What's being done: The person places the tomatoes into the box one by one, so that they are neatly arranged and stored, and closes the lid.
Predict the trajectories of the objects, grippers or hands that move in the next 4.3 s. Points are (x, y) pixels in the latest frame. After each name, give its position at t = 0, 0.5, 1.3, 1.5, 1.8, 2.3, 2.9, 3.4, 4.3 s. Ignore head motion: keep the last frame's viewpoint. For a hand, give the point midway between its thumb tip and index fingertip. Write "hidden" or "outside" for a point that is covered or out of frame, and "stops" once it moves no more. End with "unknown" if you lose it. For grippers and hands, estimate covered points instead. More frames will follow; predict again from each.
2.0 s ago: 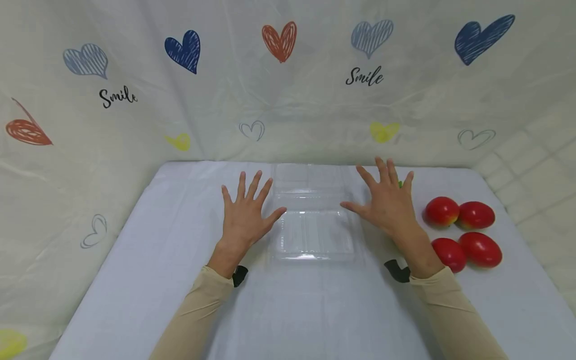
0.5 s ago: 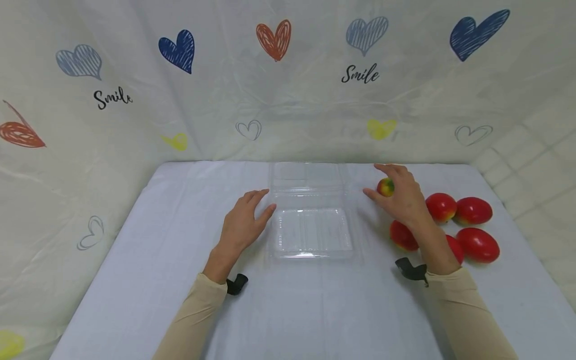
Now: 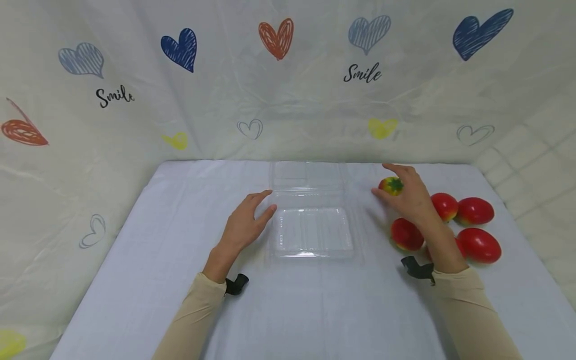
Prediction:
red and yellow tomato with green stem: (392, 187) (392, 187) (392, 187) (392, 189) (392, 188) (392, 189) (387, 186) (381, 181) (373, 178)
right hand: (388, 177) (392, 178) (395, 182) (396, 184) (396, 186) (399, 187) (394, 179) (387, 176) (380, 174)

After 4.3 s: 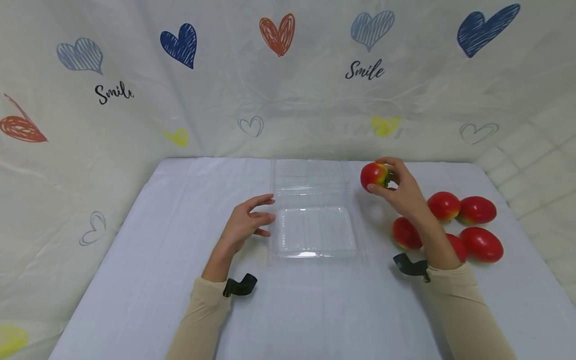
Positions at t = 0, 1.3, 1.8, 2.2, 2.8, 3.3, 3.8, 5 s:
red and yellow tomato with green stem: (374, 177) (350, 181) (346, 185) (340, 190) (329, 193) (323, 198) (316, 200) (301, 209)
right hand: (382, 173) (356, 179) (350, 184) (344, 190) (337, 192) (330, 198) (323, 200) (308, 210)

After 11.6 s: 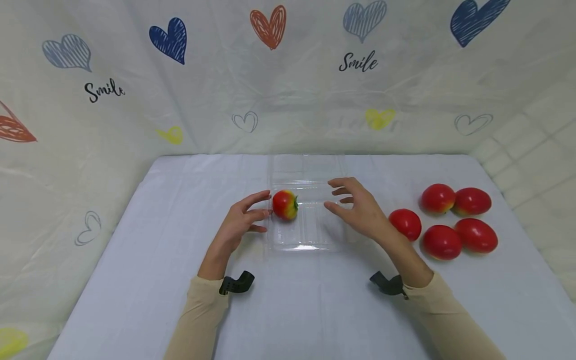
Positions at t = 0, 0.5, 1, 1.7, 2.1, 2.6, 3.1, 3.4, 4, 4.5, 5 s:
right hand: (335, 195) (346, 191) (357, 188) (371, 188) (378, 188) (386, 187) (398, 189) (407, 194) (422, 200) (422, 211) (418, 221)

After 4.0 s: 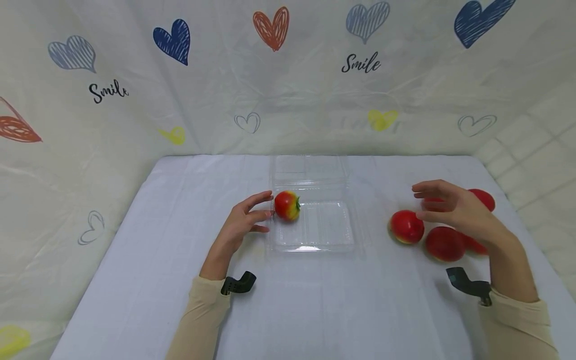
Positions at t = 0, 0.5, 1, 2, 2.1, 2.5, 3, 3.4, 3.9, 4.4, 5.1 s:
red and yellow tomato with green stem: (407, 227) (407, 227) (407, 228) (402, 219) (402, 217) (398, 206) (389, 202) (382, 204) (385, 198) (380, 199) (376, 196)
right hand: (425, 202) (425, 213) (421, 223) (414, 219) (414, 217) (408, 205) (401, 201) (390, 202) (386, 196) (380, 196) (374, 192)

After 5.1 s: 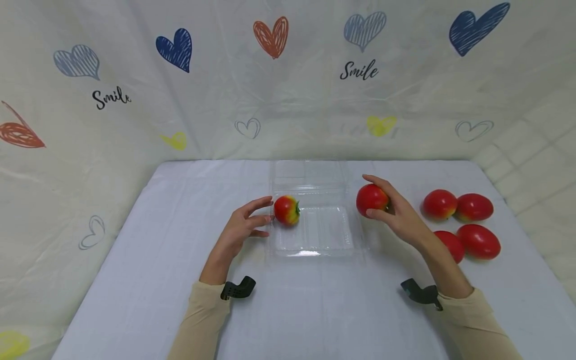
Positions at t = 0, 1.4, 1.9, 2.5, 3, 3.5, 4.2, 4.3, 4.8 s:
red and yellow tomato with green stem: (373, 201) (350, 203) (341, 206) (329, 213) (320, 216) (317, 217) (312, 219) (311, 219) (306, 226)
right hand: (373, 196) (354, 203) (347, 205) (336, 212) (327, 216) (325, 216) (319, 218) (318, 219) (313, 225)

